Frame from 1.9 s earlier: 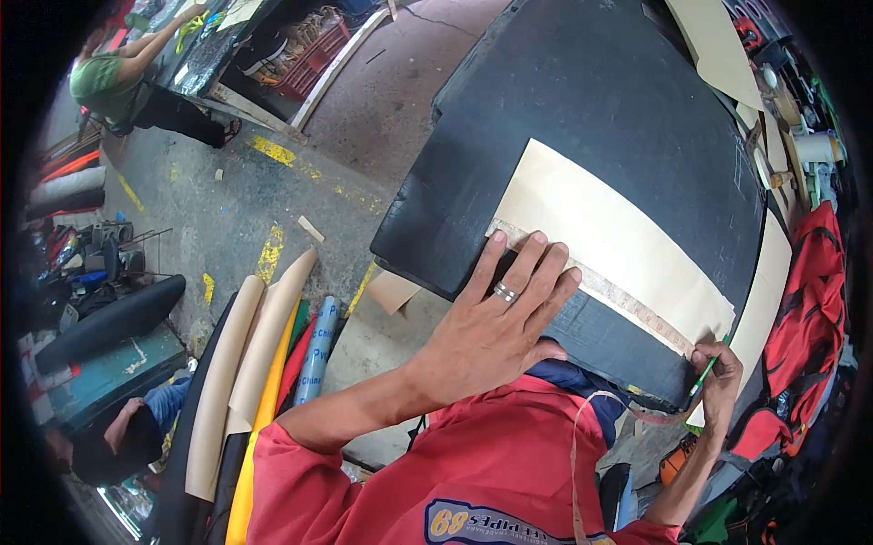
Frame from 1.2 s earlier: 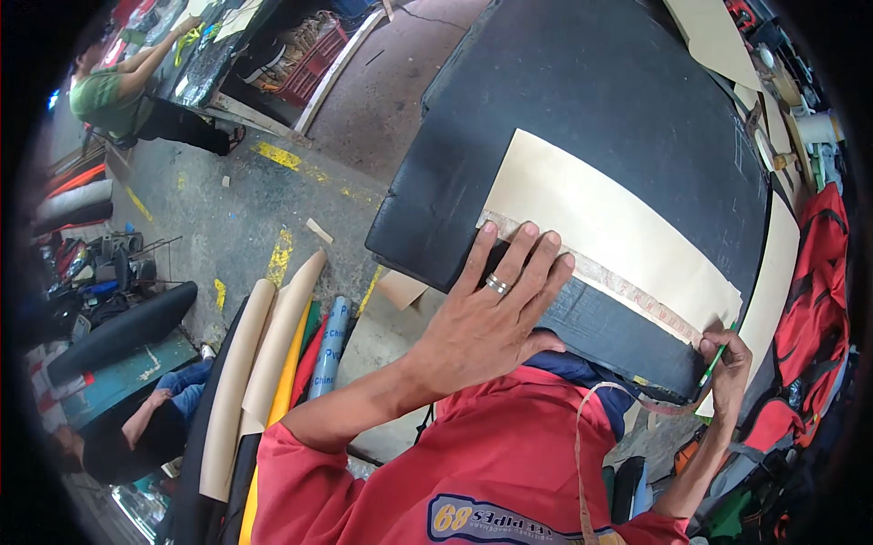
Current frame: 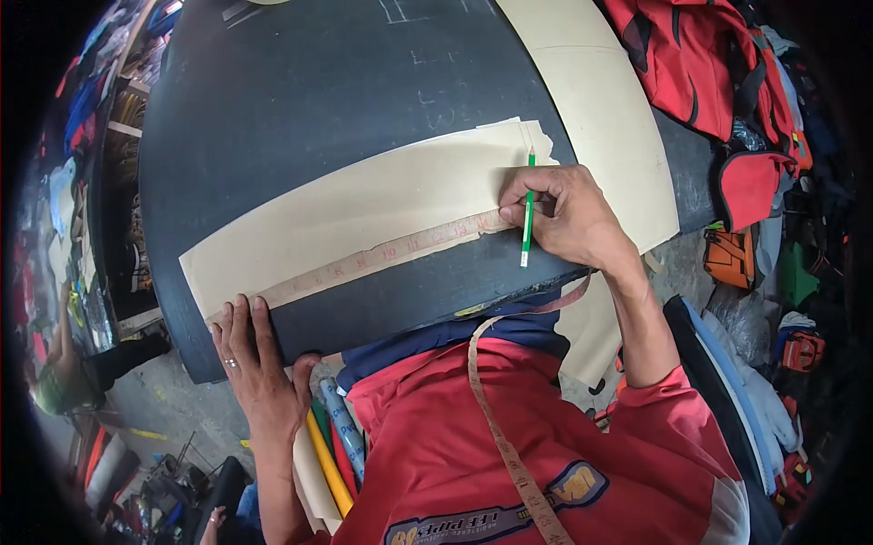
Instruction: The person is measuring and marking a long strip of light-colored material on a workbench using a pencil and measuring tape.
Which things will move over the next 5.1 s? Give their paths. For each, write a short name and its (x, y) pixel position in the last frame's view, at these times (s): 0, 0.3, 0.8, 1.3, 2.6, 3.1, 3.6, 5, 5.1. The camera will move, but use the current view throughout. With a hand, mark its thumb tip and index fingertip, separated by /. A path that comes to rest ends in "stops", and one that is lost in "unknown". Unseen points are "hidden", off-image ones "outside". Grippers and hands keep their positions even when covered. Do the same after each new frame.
green pencil: (528, 207) (521, 209) (510, 207) (614, 179) (524, 172) (526, 171) (526, 170) (552, 286) (559, 268)
flexible measuring tape: (434, 237) (434, 238) (406, 250) (403, 251) (397, 256) (398, 256) (398, 256) (449, 275) (431, 273)
right hand: (509, 215)/(518, 212) (507, 216)/(513, 211) (514, 210)/(514, 203) (574, 165)/(546, 169) (487, 190)/(492, 197) (487, 193)/(497, 196) (486, 192)/(493, 192) (529, 297)/(526, 264) (518, 286)/(528, 228)

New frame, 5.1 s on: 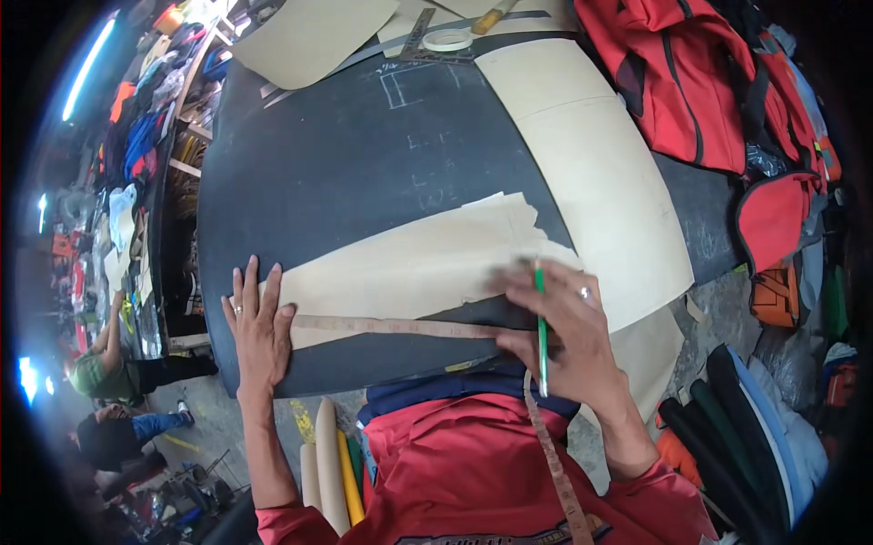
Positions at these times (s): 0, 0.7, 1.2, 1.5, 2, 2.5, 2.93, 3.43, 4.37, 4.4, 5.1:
green pencil: (542, 328) (464, 180) hidden hidden hidden (469, 61) (390, 45) (378, 36) (302, 273) (327, 286) (548, 315)
flexible measuring tape: (443, 328) (424, 303) (426, 297) (415, 271) (435, 272) (433, 296) (429, 301) (438, 300) (520, 312) (506, 308) (398, 318)
long cream strip with torn end: (416, 267) (361, 262) stops
long steel ruler: (362, 54) (362, 54) (362, 54) (362, 54) (362, 54) (362, 54) (366, 56) (365, 42) (283, 303) (302, 308) (445, 233)
white tape roll: (447, 40) (447, 40) (447, 40) (531, 30) (527, 39) (520, 52) stops
left hand: (289, 301)/(276, 267) (261, 273)/(245, 244) (269, 281)/(249, 248) (291, 256)/(271, 227) (286, 259)/(267, 229) (272, 268)/(254, 240) (275, 271)/(255, 242) (279, 270)/(258, 240) (266, 261)/(252, 232) (265, 261)/(252, 232) (246, 299)/(236, 274)
right hand: (505, 344)/(508, 291) (425, 177)/(430, 161) (469, 81)/(467, 70) (514, 57)/(518, 39) (516, 57)/(524, 31) (448, 69)/(463, 55) (390, 56)/(377, 48) (392, 42)/(370, 35) (297, 283)/(266, 278) (318, 300)/(289, 295) (518, 338)/(529, 295)

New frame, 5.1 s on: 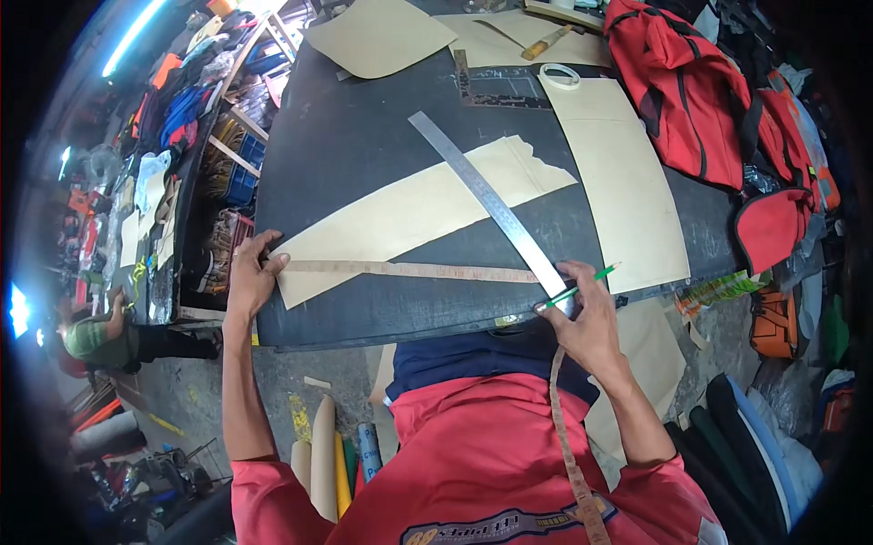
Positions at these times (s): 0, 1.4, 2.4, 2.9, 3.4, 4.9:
green pencil: (578, 286) (512, 308) (532, 150) (530, 146) stops
flexible measuring tape: (450, 272) (599, 431) stops
long cream strip with torn end: (416, 214) (416, 214) (436, 208) (433, 209) (434, 210) (412, 231)
long steel ruler: (494, 207) (420, 220) (397, 184) stops
left hand: (283, 260)/(276, 234) (320, 270)/(300, 242) (327, 280)/(309, 248) (330, 286)/(309, 254) (327, 288)/(305, 258) (350, 280)/(349, 244)
right hand: (550, 309)/(563, 267) (497, 319)/(484, 290) (510, 180)/(512, 149) (518, 162)/(514, 154) (514, 160)/(510, 153) (522, 154)/(516, 151)

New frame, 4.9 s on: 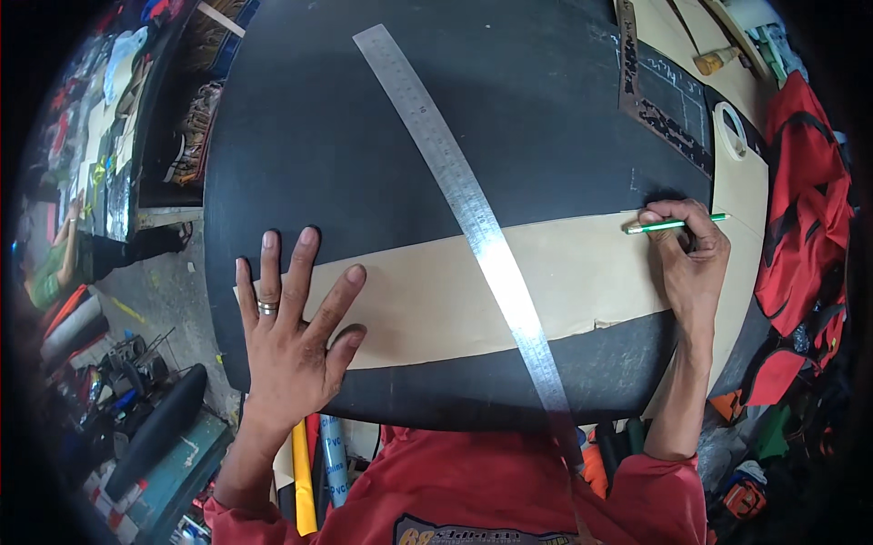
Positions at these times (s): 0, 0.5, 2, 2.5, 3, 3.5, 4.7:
green pencil: (675, 223) (676, 220) (649, 216) (565, 350) (609, 313) (633, 284) (607, 256)
long cream strip with torn end: (471, 293) (457, 299) (460, 295) (468, 295) (481, 287) (491, 283) (495, 265)
right hand: (650, 220)/(646, 212) (647, 217)/(646, 210) (629, 236)/(618, 224) (514, 357)/(515, 302) (569, 317)/(578, 250) (612, 282)/(612, 239) (591, 269)/(593, 220)

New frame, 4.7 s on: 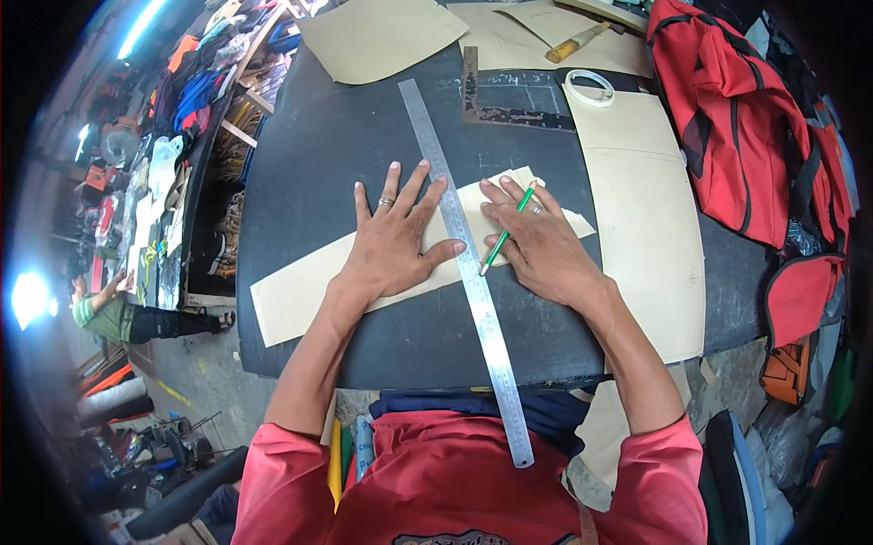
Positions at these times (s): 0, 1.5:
green pencil: (507, 229) (581, 426)
long steel ruler: (468, 266) (499, 256)
left hand: (464, 250)/(437, 181) (442, 213)/(432, 164)
right hand: (494, 240)/(487, 207) (552, 437)/(562, 414)

